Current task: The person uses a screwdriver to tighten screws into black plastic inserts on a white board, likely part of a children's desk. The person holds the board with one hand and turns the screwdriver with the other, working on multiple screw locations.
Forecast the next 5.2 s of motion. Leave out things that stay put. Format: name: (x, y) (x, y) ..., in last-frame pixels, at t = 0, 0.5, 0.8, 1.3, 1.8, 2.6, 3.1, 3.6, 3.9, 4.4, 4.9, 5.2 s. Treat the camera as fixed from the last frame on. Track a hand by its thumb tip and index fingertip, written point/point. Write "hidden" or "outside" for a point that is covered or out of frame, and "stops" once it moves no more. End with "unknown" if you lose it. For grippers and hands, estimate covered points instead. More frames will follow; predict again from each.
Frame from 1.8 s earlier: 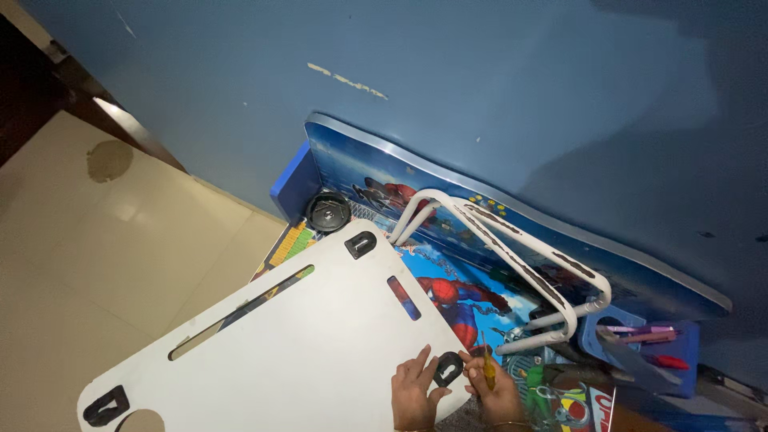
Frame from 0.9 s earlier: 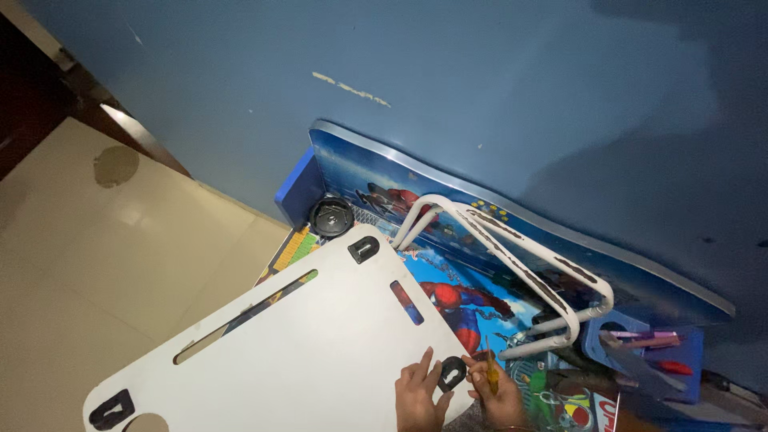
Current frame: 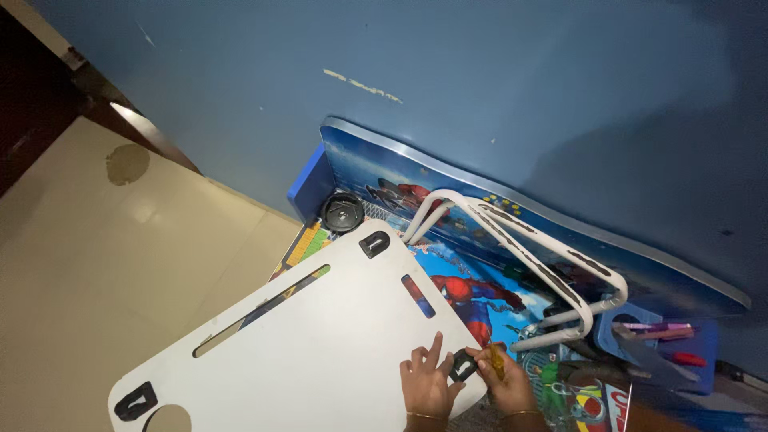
yellow-handled screwdriver: (496, 359) (495, 363) (501, 361) (504, 352) (494, 348) (490, 347) (497, 353) (493, 352) (481, 343) (485, 379) (505, 360) (506, 361)
black plastic insert: (463, 365) (462, 367) (461, 367) (464, 365) (463, 363) (461, 365) (463, 368) (460, 368) (457, 367) (417, 378) (462, 378) (462, 371)
left hand: (461, 392)/(450, 358) (461, 389)/(447, 362) (461, 386)/(447, 360) (462, 386)/(451, 359) (459, 388)/(448, 359) (460, 390)/(447, 359) (461, 392)/(448, 363) (460, 393)/(444, 363) (459, 391)/(441, 365) (422, 397)/(399, 378) (456, 392)/(443, 366) (458, 386)/(443, 361)
right hand: (480, 360)/(478, 360) (481, 366)/(480, 366) (485, 362)/(482, 360) (485, 353)/(485, 347) (478, 353)/(477, 347) (474, 351)/(473, 347) (480, 356)/(477, 346) (479, 358)/(478, 353) (468, 349)/(467, 345) (480, 374)/(470, 375) (482, 369)/(482, 365) (487, 374)/(483, 361)

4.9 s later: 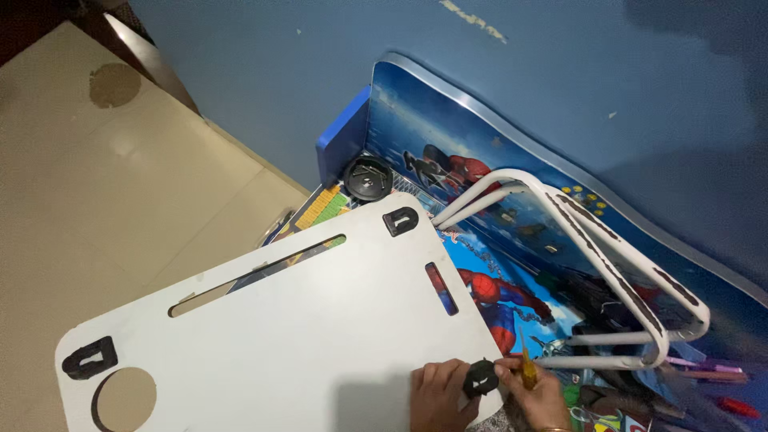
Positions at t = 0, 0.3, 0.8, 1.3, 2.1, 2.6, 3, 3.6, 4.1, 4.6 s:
yellow-handled screwdriver: (527, 367) (527, 369) (524, 369) (521, 371) (525, 365) (524, 364) (523, 366) (537, 349) (505, 319) (493, 313)
right hand: (500, 373)/(499, 368) (503, 378)/(499, 364) (492, 380)/(495, 360) (488, 380)/(492, 361) (492, 377)/(494, 360) (491, 377)/(493, 359) (490, 380)/(493, 361) (521, 361)/(510, 354) (494, 329)/(486, 325) (477, 327)/(478, 330)

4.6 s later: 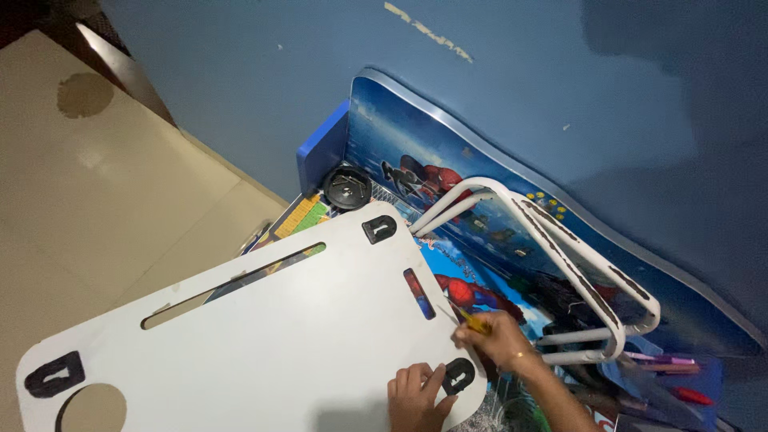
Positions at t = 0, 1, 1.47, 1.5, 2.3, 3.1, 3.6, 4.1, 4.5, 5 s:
yellow-handled screwdriver: (472, 320) (482, 347) (479, 346) (480, 345) (487, 349) (474, 346) (481, 337) (504, 341) (495, 346) (494, 351)
right hand: (457, 335)/(458, 338) (470, 361)/(476, 361) (469, 357)/(479, 362) (472, 357)/(481, 363) (473, 357)/(476, 359) (466, 360)/(472, 360) (473, 352)/(478, 350) (477, 336)/(488, 350) (476, 347)/(488, 346) (469, 366)/(471, 360)

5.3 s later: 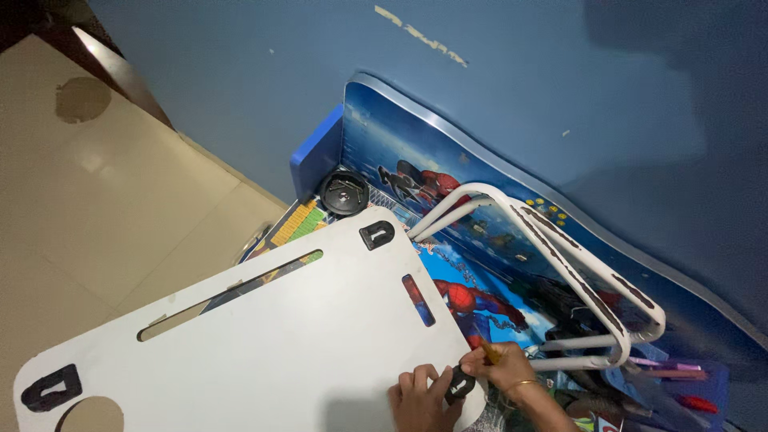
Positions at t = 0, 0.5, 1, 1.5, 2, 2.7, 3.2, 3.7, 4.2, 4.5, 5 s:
yellow-handled screwdriver: (490, 352) (495, 348) (485, 339) (477, 337) (499, 369) (495, 373) (493, 375) (493, 374) (488, 372) stops
right hand: (464, 370)/(465, 362) (470, 370)/(470, 352) (469, 366)/(472, 351) (470, 371)/(480, 357) (504, 385)/(499, 361) (501, 388)/(488, 364) (494, 386)/(500, 359) (485, 380)/(496, 377) (484, 376)/(498, 355) (489, 372)/(492, 363) (493, 371)/(493, 361)

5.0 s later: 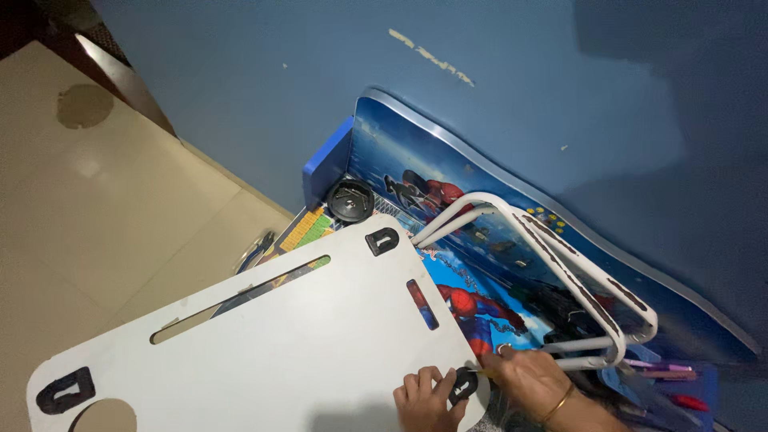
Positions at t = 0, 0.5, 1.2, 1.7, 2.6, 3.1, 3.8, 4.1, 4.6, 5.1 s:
right hand: (495, 375)/(495, 365) (502, 386)/(493, 364) (499, 387)/(488, 374) (504, 386)/(489, 369) (487, 374)/(506, 379) (495, 382)/(498, 375) (495, 380)/(504, 377) (496, 384)/(495, 368) (498, 381)/(488, 370) (499, 387)/(493, 379)

